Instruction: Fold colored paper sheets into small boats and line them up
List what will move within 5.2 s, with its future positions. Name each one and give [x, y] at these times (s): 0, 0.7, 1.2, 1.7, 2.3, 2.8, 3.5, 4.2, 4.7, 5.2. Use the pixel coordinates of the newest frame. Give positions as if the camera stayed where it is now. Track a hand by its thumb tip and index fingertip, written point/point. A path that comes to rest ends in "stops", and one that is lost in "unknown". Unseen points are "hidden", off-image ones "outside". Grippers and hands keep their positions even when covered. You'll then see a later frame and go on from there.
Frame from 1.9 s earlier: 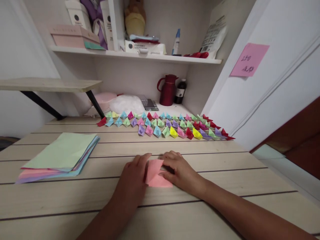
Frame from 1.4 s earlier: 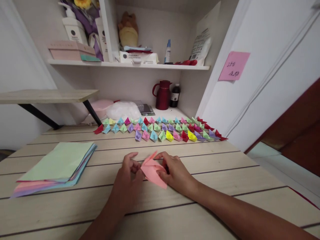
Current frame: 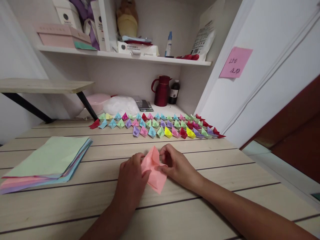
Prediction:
pink folded paper sheet: [154, 170] [156, 169] [151, 166] [159, 166] [156, 174] [153, 159] [152, 171] [148, 163] [151, 171] [152, 169]
left hand: [145, 170]/[146, 158] [153, 171]/[152, 163] [143, 160]/[148, 163] [147, 159]/[142, 148] [152, 161]/[142, 144] [138, 158]/[139, 158] [134, 177]/[150, 173] [131, 169]/[148, 162] [130, 182]/[152, 174] [135, 180]/[157, 168]
right hand: [161, 168]/[161, 159] [162, 175]/[157, 173] [161, 170]/[156, 165] [162, 151]/[160, 155] [167, 146]/[160, 139] [167, 155]/[170, 155] [165, 168]/[161, 165] [161, 171]/[152, 163] [161, 163]/[159, 158] [155, 164]/[157, 153]

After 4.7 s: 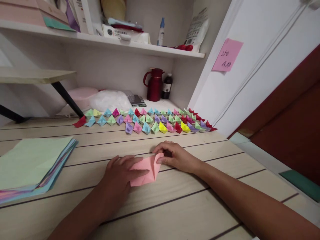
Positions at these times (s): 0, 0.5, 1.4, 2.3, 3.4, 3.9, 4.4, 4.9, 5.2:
pink folded paper sheet: [147, 170] [148, 167] [148, 161] [144, 152] [154, 158] [147, 158] [147, 157] [146, 159] [139, 151]
left hand: [123, 184]/[147, 173] [130, 182]/[153, 166] [133, 176]/[146, 166] [142, 156]/[140, 165] [142, 177]/[150, 166] [139, 179]/[150, 169] [138, 187]/[152, 170] [132, 180]/[146, 173] [127, 152]/[124, 149]
right hand: [157, 161]/[154, 156] [151, 162]/[152, 150] [159, 155]/[156, 148] [156, 159]/[150, 138] [171, 156]/[159, 145] [155, 157]/[159, 157] [152, 157]/[151, 147] [146, 159]/[152, 155] [139, 151]/[150, 153]

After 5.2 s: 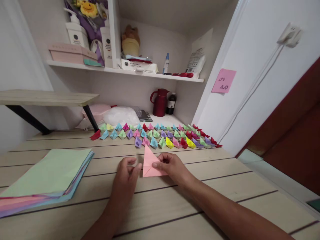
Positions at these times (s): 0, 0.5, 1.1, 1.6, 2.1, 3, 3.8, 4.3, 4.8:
pink folded paper sheet: [151, 165] [153, 160] [152, 167] [161, 175] [164, 173] [155, 184] [155, 183] [157, 182] [157, 190]
left hand: [141, 164]/[137, 162] [146, 165]/[144, 170] [150, 163]/[145, 174] [154, 167]/[151, 174] [154, 168]/[150, 178] [147, 175]/[151, 172] [140, 179]/[145, 171] [142, 180]/[149, 180] [144, 181]/[147, 183]
right hand: [152, 164]/[161, 166] [154, 160]/[160, 164] [173, 147]/[163, 148] [170, 159]/[164, 146] [170, 172]/[163, 152] [163, 177]/[163, 175] [152, 176]/[157, 175] [156, 181]/[154, 177] [161, 183]/[156, 181]

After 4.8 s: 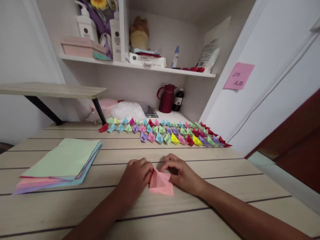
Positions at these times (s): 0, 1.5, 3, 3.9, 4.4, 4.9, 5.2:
pink folded paper sheet: [161, 182] [165, 171] [162, 175] [164, 175] stops
left hand: [149, 173]/[152, 175] [153, 170]/[151, 160] [152, 165]/[152, 168] [150, 168]/[152, 169] [148, 169]/[153, 170] [149, 169]/[153, 172] [150, 169]/[154, 173]
right hand: [165, 177]/[161, 174] [171, 170]/[172, 171] [171, 171]/[168, 171] [169, 171]/[162, 169] [167, 168]/[160, 164] unknown

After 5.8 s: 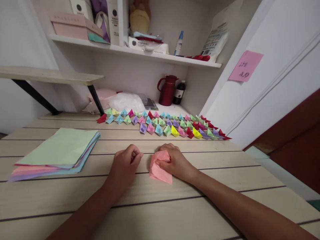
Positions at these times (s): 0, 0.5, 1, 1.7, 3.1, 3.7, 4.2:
pink folded paper sheet: [161, 167] [159, 166] [158, 167] [160, 171] [166, 168] [166, 169] [169, 172]
left hand: [142, 154]/[140, 158] [152, 159]/[151, 162] [148, 162]/[148, 165] [146, 175]/[151, 155] [157, 166]/[160, 167] [156, 172]/[158, 169] [156, 177]/[168, 171]
right hand: [158, 162]/[158, 159] [157, 161]/[160, 159] [160, 162]/[159, 159] [169, 168]/[161, 166] [173, 165]/[168, 159] [171, 160]/[175, 165] [177, 155]/[171, 152]

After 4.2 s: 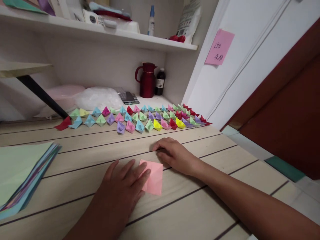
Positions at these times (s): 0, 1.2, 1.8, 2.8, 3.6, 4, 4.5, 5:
pink folded paper sheet: [152, 177] [145, 191] [144, 153] [147, 154] [140, 163] [145, 161] [145, 156] [147, 159]
left hand: [138, 186]/[151, 175] [133, 181]/[136, 183] [141, 156]/[138, 164] [140, 157]/[139, 162] [123, 160]/[132, 158] [137, 176]/[143, 164] [134, 165]/[139, 165] [135, 166]/[137, 164]
right hand: [159, 155]/[153, 152] [142, 179]/[144, 170] [147, 151]/[149, 131] [145, 162]/[149, 153] [146, 162]/[145, 166] [154, 166]/[152, 164] [148, 155]/[150, 154] [157, 165]/[154, 160]

